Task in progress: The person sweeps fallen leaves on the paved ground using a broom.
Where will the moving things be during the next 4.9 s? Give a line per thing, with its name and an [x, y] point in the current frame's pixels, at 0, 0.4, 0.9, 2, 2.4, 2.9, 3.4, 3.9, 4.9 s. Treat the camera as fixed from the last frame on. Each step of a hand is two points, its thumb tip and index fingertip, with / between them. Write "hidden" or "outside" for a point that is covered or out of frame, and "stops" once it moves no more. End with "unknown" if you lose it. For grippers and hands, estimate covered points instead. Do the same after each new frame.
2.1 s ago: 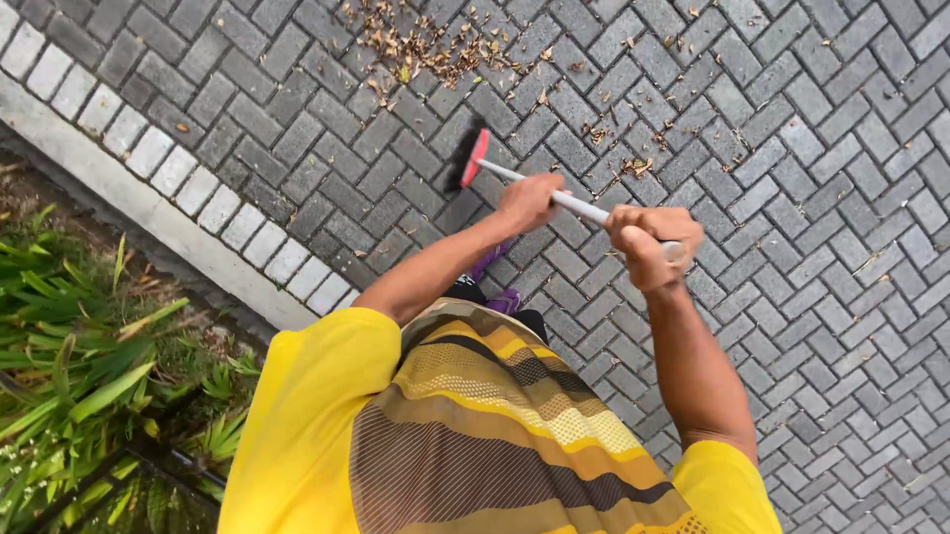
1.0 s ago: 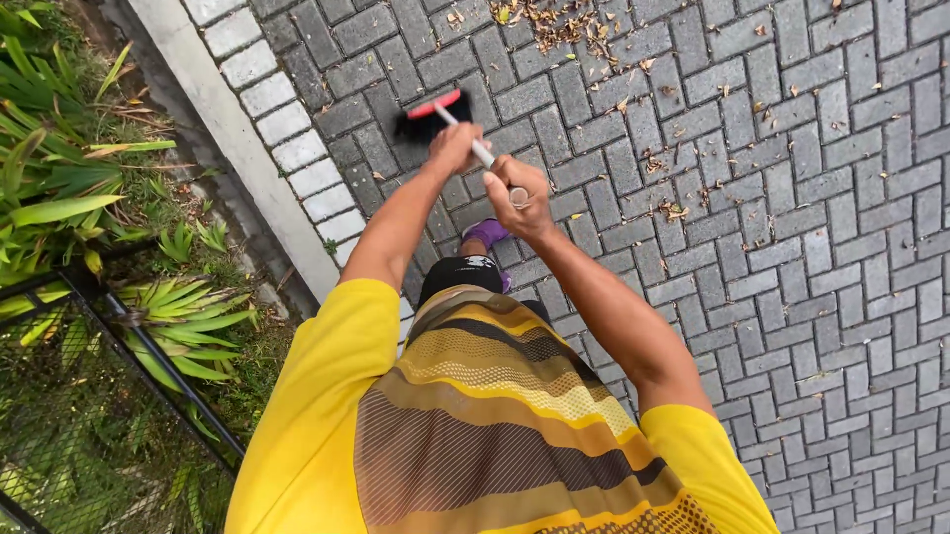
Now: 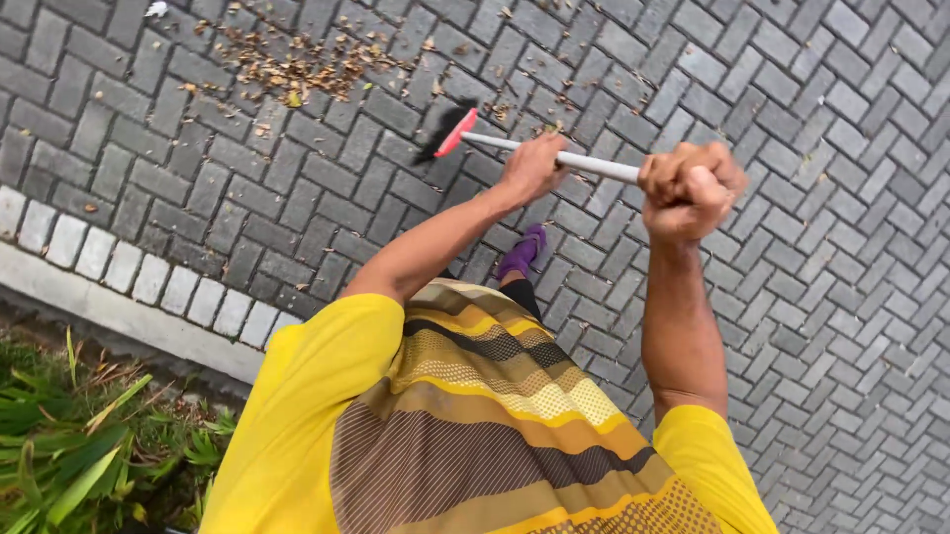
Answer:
broom with red head and gray handle: [512, 145] [660, 194] [640, 107] outside outside [742, 153] [671, 100] [552, 65] outside
left hand: [568, 167]/[563, 154] [661, 215]/[665, 207] [642, 137]/[638, 132] [719, 55]/[707, 57] [547, 45]/[538, 45] [737, 179]/[731, 171] [688, 132]/[672, 134] [577, 115]/[565, 115] [634, 32]/[618, 36]
right hand: [695, 175]/[689, 193] [759, 201]/[759, 217] [828, 155]/[818, 171] outside [647, 46]/[664, 59] [888, 133]/[898, 156] [835, 155]/[838, 171] [646, 123]/[663, 135] outside/[810, 9]

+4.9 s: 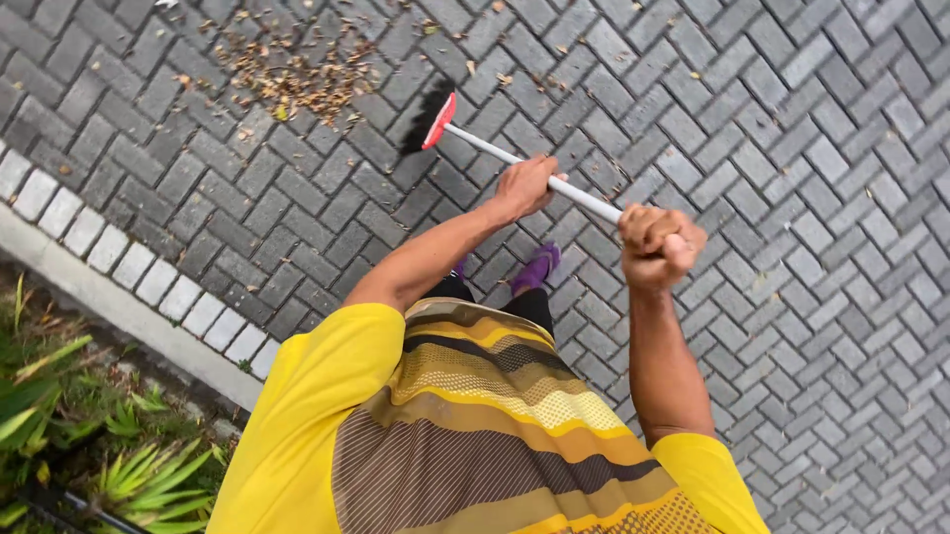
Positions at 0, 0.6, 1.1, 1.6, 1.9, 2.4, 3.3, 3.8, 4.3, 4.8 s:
broom with red head and gray handle: [508, 159] [736, 216] [743, 145] [692, 137] [757, 108] [789, 44] outside outside outside outside
left hand: [563, 177]/[551, 176] [728, 254]/[727, 247] [740, 181]/[731, 176] [677, 177]/[669, 171] [749, 148]/[735, 146] [775, 107]/[759, 104] [617, 17]/[608, 18] [818, 28]/[797, 29] outside [915, 66]/[901, 65]
right hand: [667, 237]/[654, 250] [830, 254]/[829, 274] [949, 220]/[947, 242] [789, 210]/[786, 224] outside/[946, 206] [915, 69]/[919, 98] outside outside outside outside

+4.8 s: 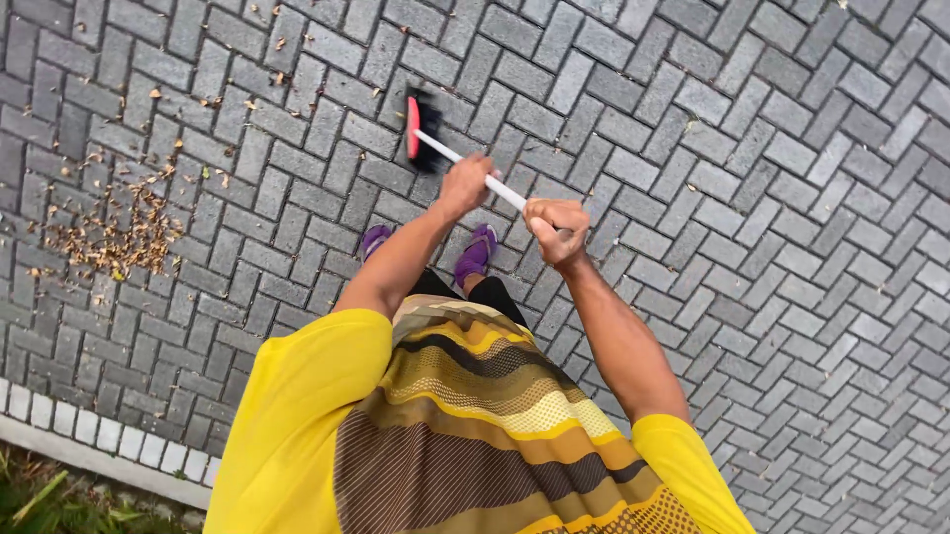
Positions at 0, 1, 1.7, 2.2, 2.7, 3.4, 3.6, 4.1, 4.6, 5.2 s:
broom with red head and gray handle: [457, 159] [194, 86] [69, 58] [64, 106] outside outside outside outside outside outside
left hand: [497, 175]/[487, 176] [306, 92]/[302, 102] [197, 55]/[196, 67] [181, 104]/[184, 114] outside outside outside outside outside outside
right hand: [535, 220]/[551, 234] [222, 90]/[264, 112] [69, 58]/[100, 70] [52, 130]/[75, 123] outside outside outside outside outside outside

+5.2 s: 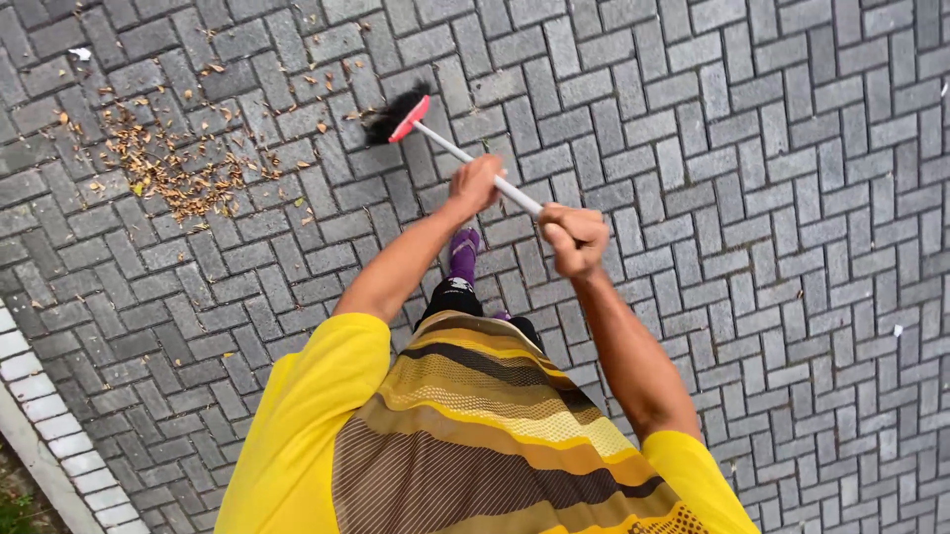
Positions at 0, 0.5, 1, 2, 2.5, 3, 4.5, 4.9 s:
broom with red head and gray handle: [463, 156] [430, 142] [586, 68] outside outside outside outside [181, 73]
left hand: [502, 174]/[496, 173] [474, 161]/[469, 161] [634, 96]/[616, 107] outside outside outside outside [231, 23]/[230, 26]
right hand: [551, 226]/[552, 234] [486, 207]/[509, 215] [759, 58]/[770, 85] outside outside outside outside outside

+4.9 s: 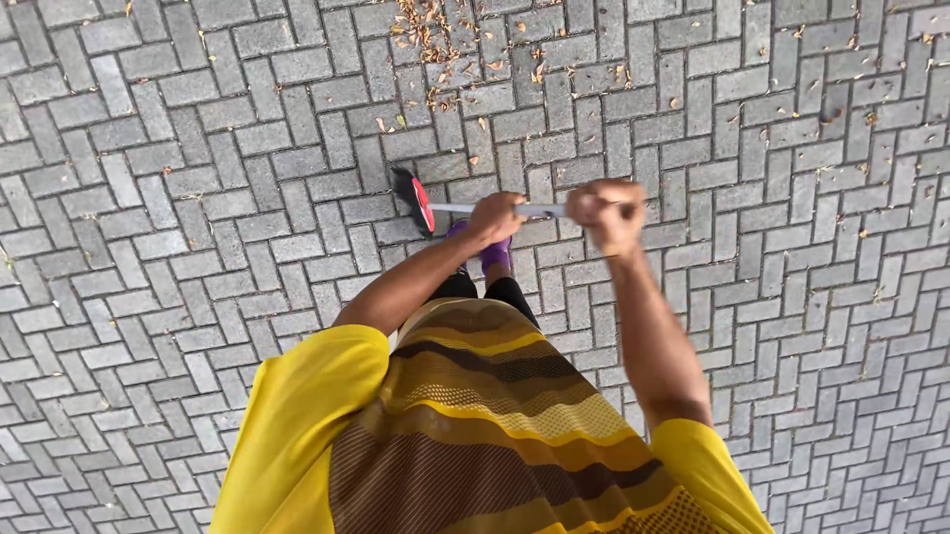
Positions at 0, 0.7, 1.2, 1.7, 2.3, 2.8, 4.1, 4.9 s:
broom with red head and gray handle: [472, 209] [505, 176] [571, 124] [397, 111] [363, 81] outside [593, 4] outside
left hand: [524, 218]/[524, 212] [547, 185]/[538, 186] [609, 150]/[605, 143] [450, 126]/[443, 129] [444, 110]/[435, 115] [526, 60]/[515, 63] [608, 75]/[598, 72] outside
right hand: [593, 200]/[598, 224] [619, 178]/[624, 199] [730, 157]/[735, 178] [458, 120]/[459, 135] [479, 1]/[487, 34] outside/[575, 13] [652, 3]/[659, 23] outside

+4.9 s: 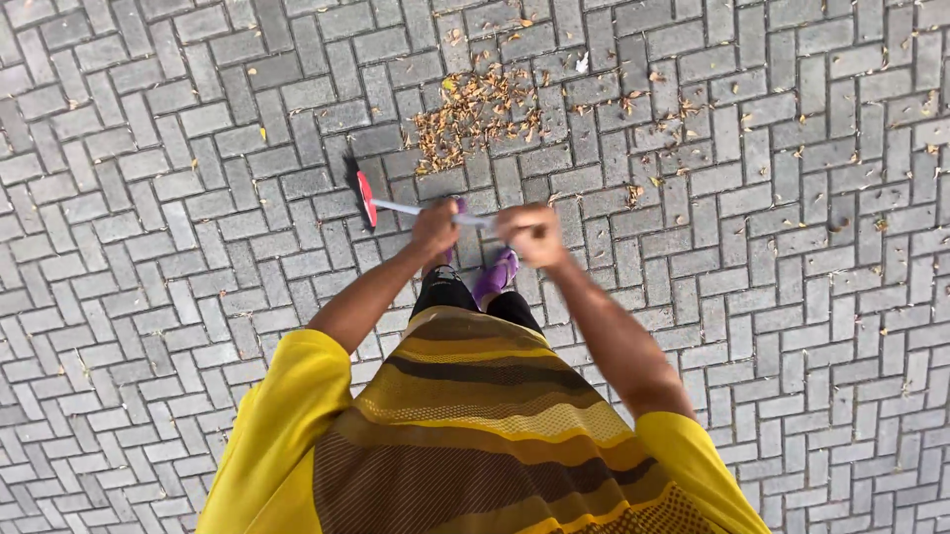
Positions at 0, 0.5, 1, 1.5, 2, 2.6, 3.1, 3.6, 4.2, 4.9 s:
broom with red head and gray handle: [416, 211] [555, 135] [376, 151] [502, 86] [380, 100] [487, 100] [510, 123] [472, 175] [517, 144] [622, 168]
pile of dry leaves: [472, 114] [443, 42] [432, 25] outside [588, 73] stops
left hand: [463, 217]/[459, 207] [594, 173]/[581, 172] [435, 180]/[430, 179] [551, 142]/[548, 139] [440, 139]/[429, 137] [533, 145]/[523, 135] [527, 163]/[531, 149] [530, 209]/[521, 204] [572, 176]/[555, 181] [654, 211]/[642, 210]
right hand: [511, 230]/[510, 241] [552, 183]/[567, 203] [455, 144]/[452, 162] [537, 109]/[550, 141] [407, 122]/[423, 136] [599, 109]/[598, 145] [491, 180]/[501, 195] [603, 202]/[598, 231] [608, 207]/[610, 235] [756, 281]/[720, 294]

